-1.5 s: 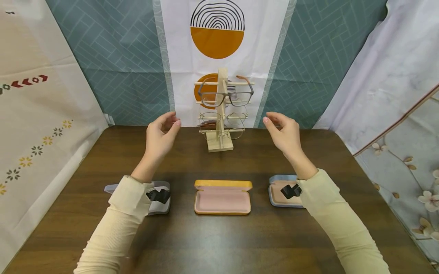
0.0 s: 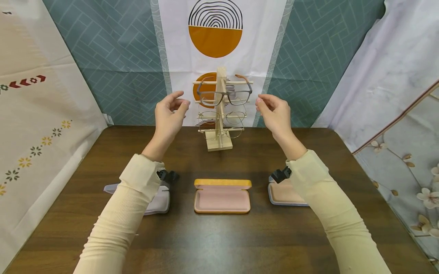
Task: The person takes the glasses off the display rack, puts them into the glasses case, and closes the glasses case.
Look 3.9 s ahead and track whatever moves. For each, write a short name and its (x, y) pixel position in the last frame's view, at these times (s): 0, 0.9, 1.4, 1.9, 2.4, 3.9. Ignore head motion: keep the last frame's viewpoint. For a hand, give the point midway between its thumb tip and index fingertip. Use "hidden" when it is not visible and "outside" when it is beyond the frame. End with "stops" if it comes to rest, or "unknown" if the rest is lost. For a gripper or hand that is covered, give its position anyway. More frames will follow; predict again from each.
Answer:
gray-framed glasses with orange temples: (224, 95) (225, 95) (224, 95) (224, 93) (225, 93) (226, 104)
left hand: (184, 96) (194, 90) (198, 90) (197, 90) (198, 90) (194, 101)
right hand: (255, 97) (249, 89) (248, 89) (247, 90) (249, 91) (251, 100)

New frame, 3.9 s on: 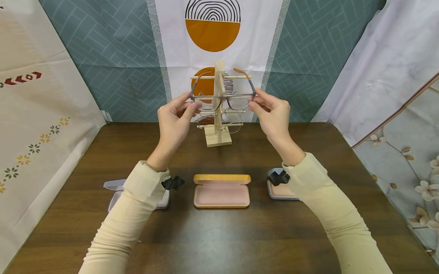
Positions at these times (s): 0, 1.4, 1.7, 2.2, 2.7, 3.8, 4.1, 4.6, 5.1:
gray-framed glasses with orange temples: (224, 99) (224, 119) (224, 123) (224, 129) (225, 135) (225, 149) (224, 154) (224, 159) (223, 160)
left hand: (192, 97) (191, 118) (191, 122) (192, 128) (193, 135) (192, 149) (192, 153) (193, 157) (193, 158)
right hand: (249, 95) (253, 113) (254, 118) (254, 125) (255, 131) (254, 145) (254, 149) (252, 153) (252, 154)

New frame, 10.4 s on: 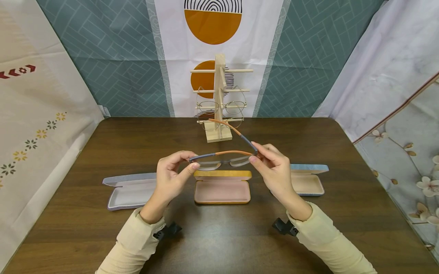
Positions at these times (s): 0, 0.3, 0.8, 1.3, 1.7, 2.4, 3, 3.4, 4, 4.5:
gray-framed glasses with orange temples: (224, 161) (225, 160) (224, 161) (224, 161) (224, 161) (224, 160) (223, 160) (222, 161) (220, 163) (215, 168)
left hand: (195, 160) (195, 160) (195, 161) (195, 160) (196, 160) (195, 159) (191, 153) (192, 157) (189, 161) (185, 166)
right hand: (249, 150) (249, 150) (246, 152) (245, 153) (245, 153) (245, 154) (245, 156) (244, 158) (241, 160) (234, 165)

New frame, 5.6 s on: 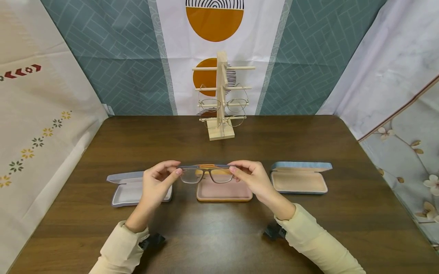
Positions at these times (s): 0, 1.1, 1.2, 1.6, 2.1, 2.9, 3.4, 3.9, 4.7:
gray-framed glasses with orange temples: (206, 172) (199, 175) (198, 176) (193, 179) (189, 182) (183, 184) (176, 184) (169, 184) (156, 185)
left hand: (178, 168) (173, 180) (172, 181) (167, 183) (163, 185) (158, 187) (151, 186) (143, 188) (131, 190)
right hand: (227, 168) (220, 174) (218, 176) (213, 181) (209, 185) (201, 188) (196, 187) (188, 187) (177, 186)

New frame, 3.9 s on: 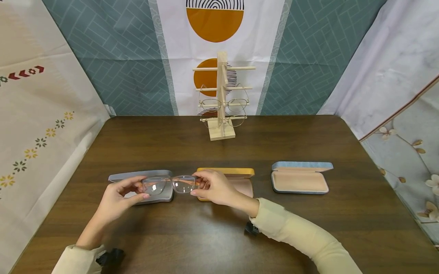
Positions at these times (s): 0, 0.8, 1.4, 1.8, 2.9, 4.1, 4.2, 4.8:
gray-framed glasses with orange temples: (169, 183) (157, 185) (152, 186) (148, 188) (145, 190) stops
left hand: (144, 187) (133, 189) (128, 191) (125, 192) (124, 194) (124, 194) (123, 193) (114, 192)
right hand: (189, 186) (177, 186) (172, 186) (168, 187) (165, 192) (168, 187) (168, 186) (167, 177)

